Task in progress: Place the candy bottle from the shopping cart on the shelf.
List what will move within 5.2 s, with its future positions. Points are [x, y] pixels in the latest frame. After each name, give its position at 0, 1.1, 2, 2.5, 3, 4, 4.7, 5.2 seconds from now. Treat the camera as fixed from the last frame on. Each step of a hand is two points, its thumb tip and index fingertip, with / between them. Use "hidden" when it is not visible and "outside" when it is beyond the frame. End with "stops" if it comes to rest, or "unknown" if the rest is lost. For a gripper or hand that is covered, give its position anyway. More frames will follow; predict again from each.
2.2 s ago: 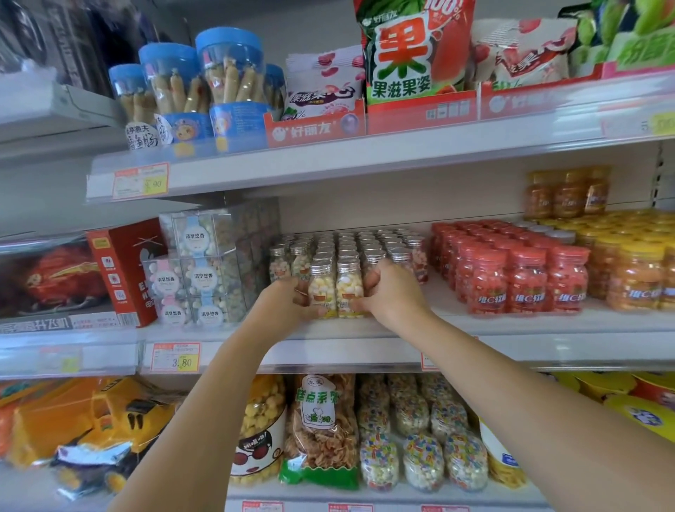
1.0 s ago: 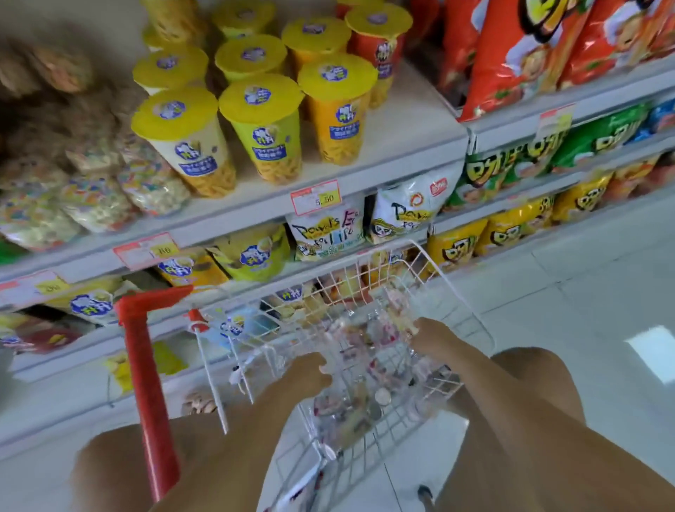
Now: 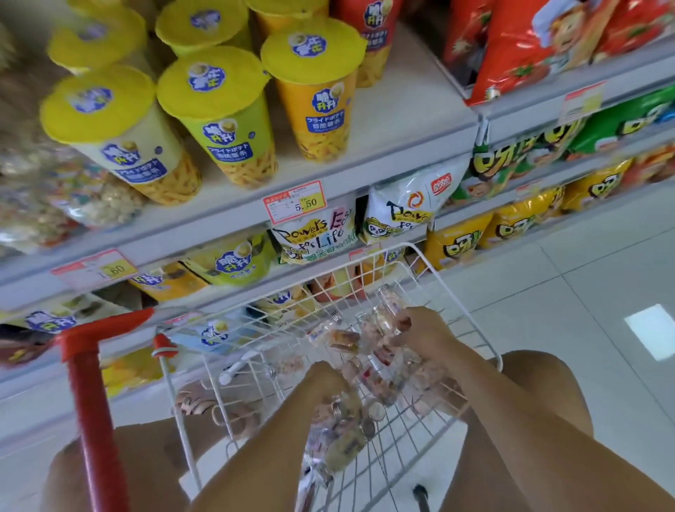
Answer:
pink candy bottle with silver cap: [391, 310] hidden outside outside stops
pink candy bottle with silver cap: hidden hidden hidden hidden hidden [314, 395] [242, 333] hidden
pink candy bottle with silver cap: hidden hidden hidden hidden hidden [364, 383] [353, 327] hidden

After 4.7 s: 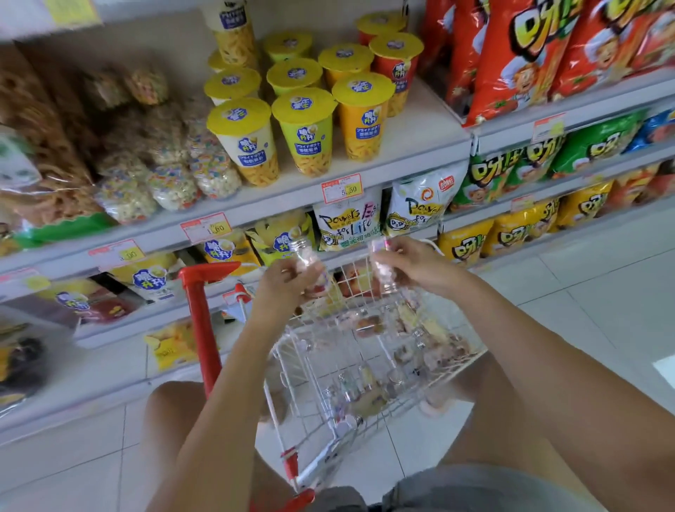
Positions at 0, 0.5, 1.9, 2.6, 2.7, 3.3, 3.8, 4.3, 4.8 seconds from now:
pink candy bottle with silver cap: [308, 265] [98, 83] outside outside outside outside outside hidden hidden
pink candy bottle with silver cap: [384, 265] [255, 76] outside hidden hidden hidden hidden hidden hidden
left hand: [321, 260]/[307, 276] [114, 73]/[105, 93] outside outside outside outside outside outside [333, 257]/[322, 267]
right hand: [370, 257]/[381, 258] [264, 52]/[274, 84] outside outside outside outside outside outside [367, 221]/[373, 213]

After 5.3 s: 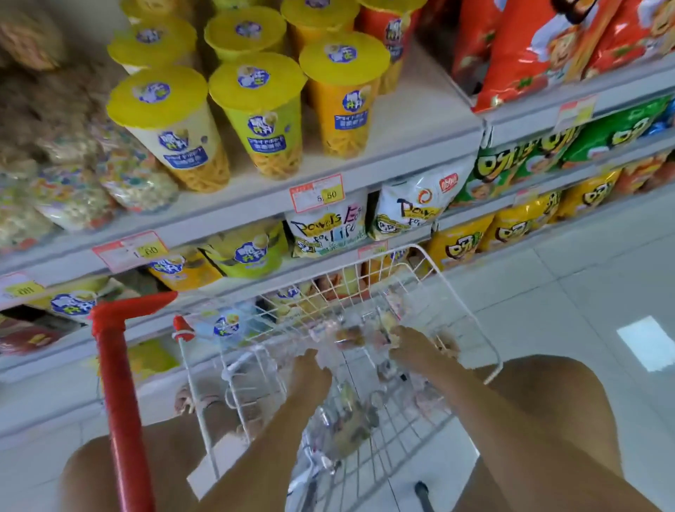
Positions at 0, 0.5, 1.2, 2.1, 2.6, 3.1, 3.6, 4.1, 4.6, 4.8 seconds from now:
pink candy bottle with silver cap: hidden [366, 319] [385, 302] hidden hidden outside outside hidden hidden hidden
left hand: [325, 366]/[314, 346] [323, 334]/[319, 320] [346, 337]/[328, 340] unknown
right hand: [394, 348]/[394, 332] [380, 343]/[362, 310] [380, 296]/[397, 293] unknown

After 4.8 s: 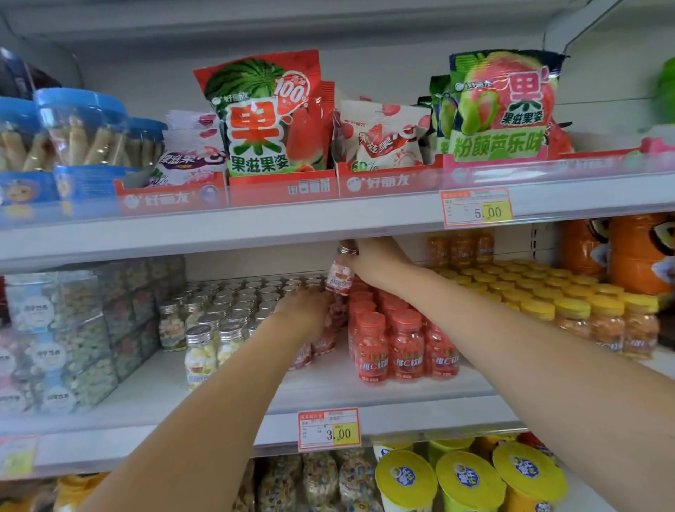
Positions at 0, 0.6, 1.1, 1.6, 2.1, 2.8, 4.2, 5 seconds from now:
pink candy bottle with silver cap: [342, 270] [340, 285] [336, 315] [336, 326] [336, 326] hidden hidden hidden
left hand: [329, 333]/[329, 298] [316, 322]/[320, 288] [304, 299]/[296, 285] [198, 303]/[200, 315] [199, 316]/[207, 330] [197, 318]/[204, 330] outside outside
right hand: [339, 253]/[342, 248] [339, 269]/[340, 265] [335, 310]/[333, 290] [299, 331]/[291, 302] [313, 320]/[311, 299] [315, 322]/[317, 323] outside outside

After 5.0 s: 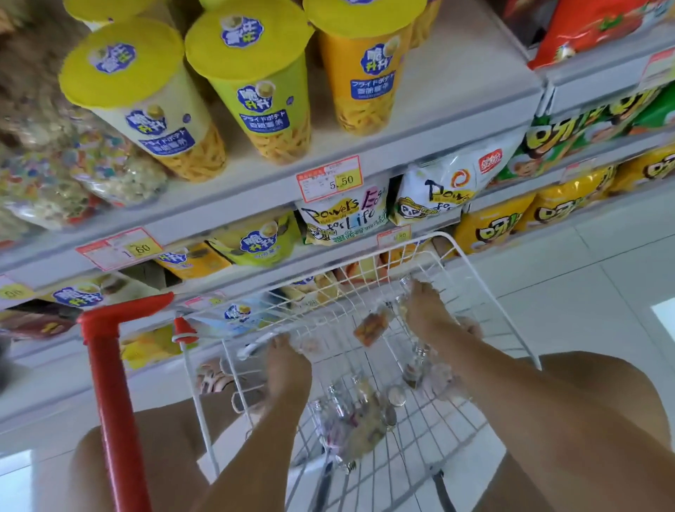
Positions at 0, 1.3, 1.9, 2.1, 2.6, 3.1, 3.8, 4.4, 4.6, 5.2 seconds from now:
pale pink candy bottle with silver cap: [301, 344] outside hidden hidden hidden hidden hidden hidden hidden hidden
pink candy bottle with silver cap: [406, 306] [203, 298] hidden hidden hidden hidden hidden hidden hidden hidden
left hand: [289, 359]/[281, 339] outside unknown
right hand: [414, 304]/[419, 279] [231, 316]/[205, 237] unknown

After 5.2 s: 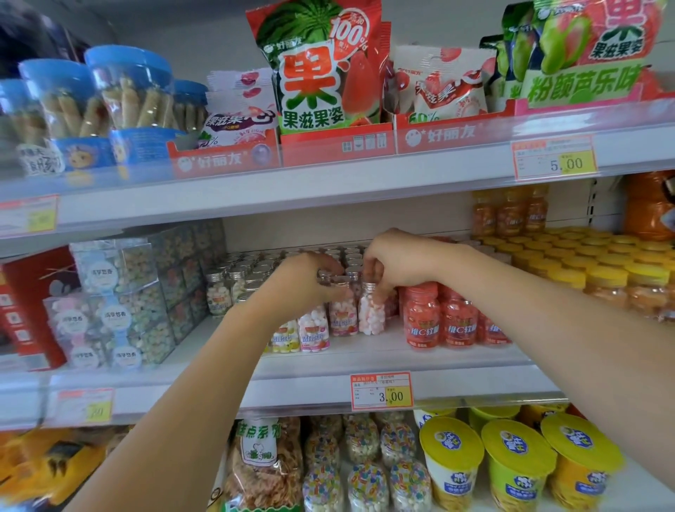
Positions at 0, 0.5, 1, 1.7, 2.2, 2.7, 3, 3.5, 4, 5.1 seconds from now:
pale pink candy bottle with silver cap: [371, 307] [368, 308] [365, 302] [386, 334] hidden hidden hidden hidden hidden hidden
left hand: [354, 290]/[345, 270] [345, 288]/[342, 271] [338, 284]/[341, 271] outside outside outside outside outside outside outside
right hand: [373, 306]/[367, 284] [351, 299]/[376, 282] [375, 285]/[366, 269] outside outside outside outside outside outside outside

